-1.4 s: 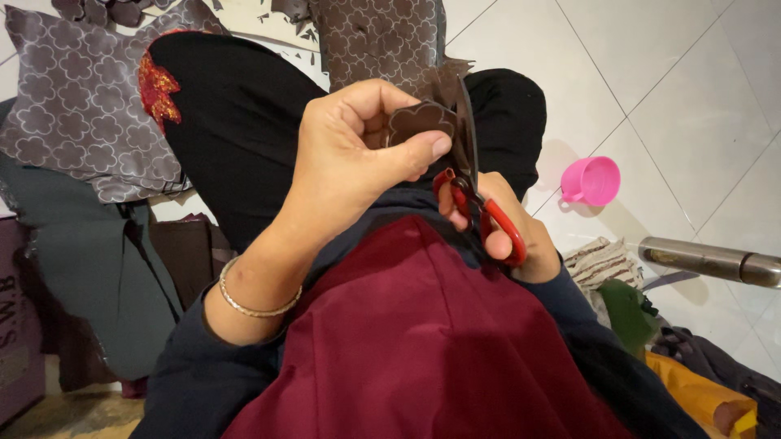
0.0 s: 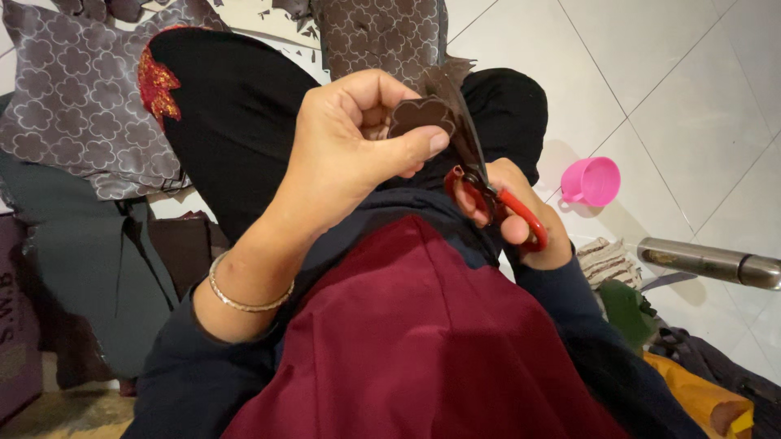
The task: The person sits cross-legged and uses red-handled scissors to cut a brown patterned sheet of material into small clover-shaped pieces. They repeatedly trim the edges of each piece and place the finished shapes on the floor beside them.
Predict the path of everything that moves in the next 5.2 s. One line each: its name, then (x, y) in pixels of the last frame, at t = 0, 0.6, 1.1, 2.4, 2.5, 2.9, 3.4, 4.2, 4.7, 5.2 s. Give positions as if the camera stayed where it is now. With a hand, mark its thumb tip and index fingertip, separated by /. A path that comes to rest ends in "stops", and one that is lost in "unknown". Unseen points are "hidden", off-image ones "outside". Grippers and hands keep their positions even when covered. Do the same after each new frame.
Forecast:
red-handled scissors: (481, 185) (484, 179) (478, 182) (474, 175) (475, 175) (510, 132) (513, 103) (504, 106) (444, 169) (437, 172)
small brown clover-patterned piece: (430, 115) (429, 110) (428, 111) (435, 110) (434, 110) (435, 109) (432, 117) (425, 104) (409, 107) (408, 111)
left hand: (440, 133)/(425, 119) (435, 127)/(418, 109) (437, 124)/(420, 114) (441, 121)/(426, 113) (440, 122)/(424, 113) (434, 116)/(426, 118) (431, 126)/(422, 130) (413, 123)/(410, 117) (416, 121)/(405, 98) (418, 126)/(407, 104)
right hand: (525, 229)/(480, 209) (540, 225)/(495, 207) (532, 222)/(479, 215) (514, 215)/(480, 216) (512, 209)/(477, 213) (458, 190)/(454, 150) (446, 145)/(466, 129) (482, 141)/(473, 121) (441, 205)/(421, 183) (441, 206)/(420, 194)

